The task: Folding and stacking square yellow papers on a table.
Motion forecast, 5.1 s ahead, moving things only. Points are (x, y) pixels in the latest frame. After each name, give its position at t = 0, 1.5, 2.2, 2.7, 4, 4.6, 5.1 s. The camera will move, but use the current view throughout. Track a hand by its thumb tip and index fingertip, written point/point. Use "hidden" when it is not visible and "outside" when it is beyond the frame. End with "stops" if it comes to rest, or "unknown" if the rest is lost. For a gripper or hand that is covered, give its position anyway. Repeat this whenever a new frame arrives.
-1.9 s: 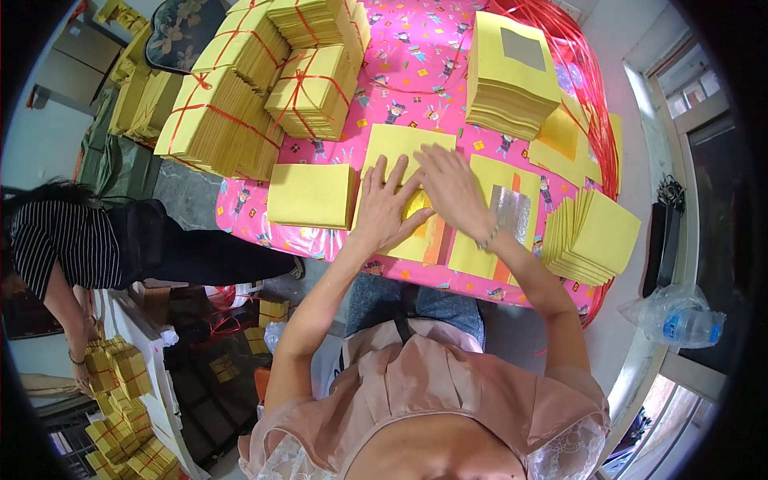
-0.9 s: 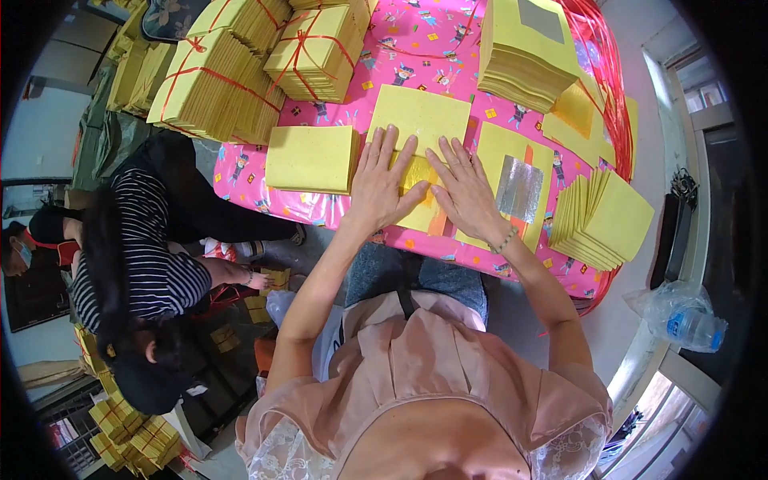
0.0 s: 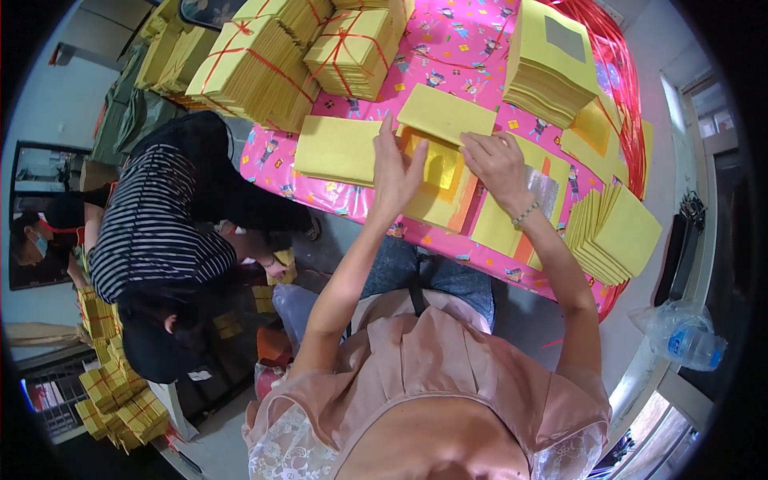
yellow paper sheaf with gold foil: (446, 116) (342, 150) (345, 149) (348, 150) (338, 145) stops
left hand: (421, 146)/(386, 116) (328, 161)/(305, 150) (354, 167)/(338, 140) (358, 166)/(339, 140) (397, 209)/(404, 177) (399, 209)/(404, 179) (407, 200)/(408, 182)
right hand: (465, 152)/(466, 136) (377, 136)/(372, 123) (380, 134)/(374, 124) (439, 204)/(441, 185) (459, 205)/(459, 206) stops

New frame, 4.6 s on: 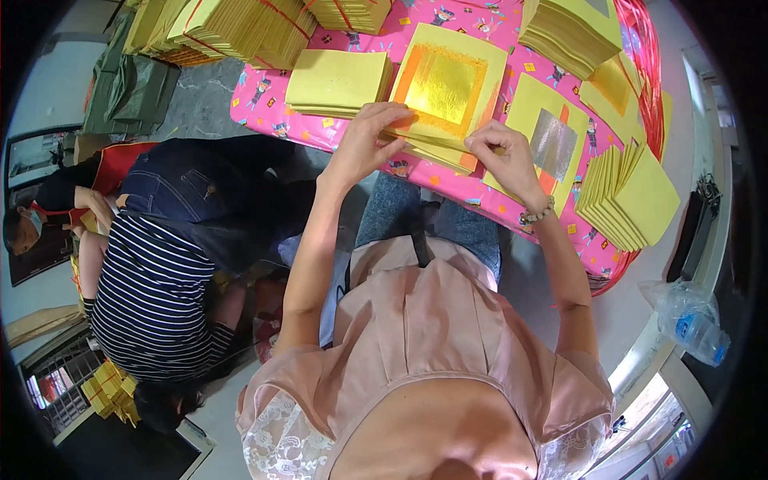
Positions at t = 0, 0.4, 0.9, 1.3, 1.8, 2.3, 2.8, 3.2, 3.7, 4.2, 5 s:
yellow paper sheaf with gold foil: (444, 86) (449, 85) (451, 75) (453, 63) (454, 63) (454, 65) (454, 62) (456, 63) (456, 61) (455, 59) (355, 57)
left hand: (404, 146)/(410, 114) (413, 136)/(414, 117) (425, 111)/(422, 68) (470, 120)/(474, 71) (473, 115)/(474, 66) (473, 115)/(474, 68) stops
right hand: (468, 143)/(467, 143) (469, 144)/(471, 142) (484, 99)/(488, 97) (487, 49)/(491, 51) (467, 39)/(468, 37) (467, 44)/(465, 42) (475, 66)/(476, 44) (464, 133)/(471, 89) unknown

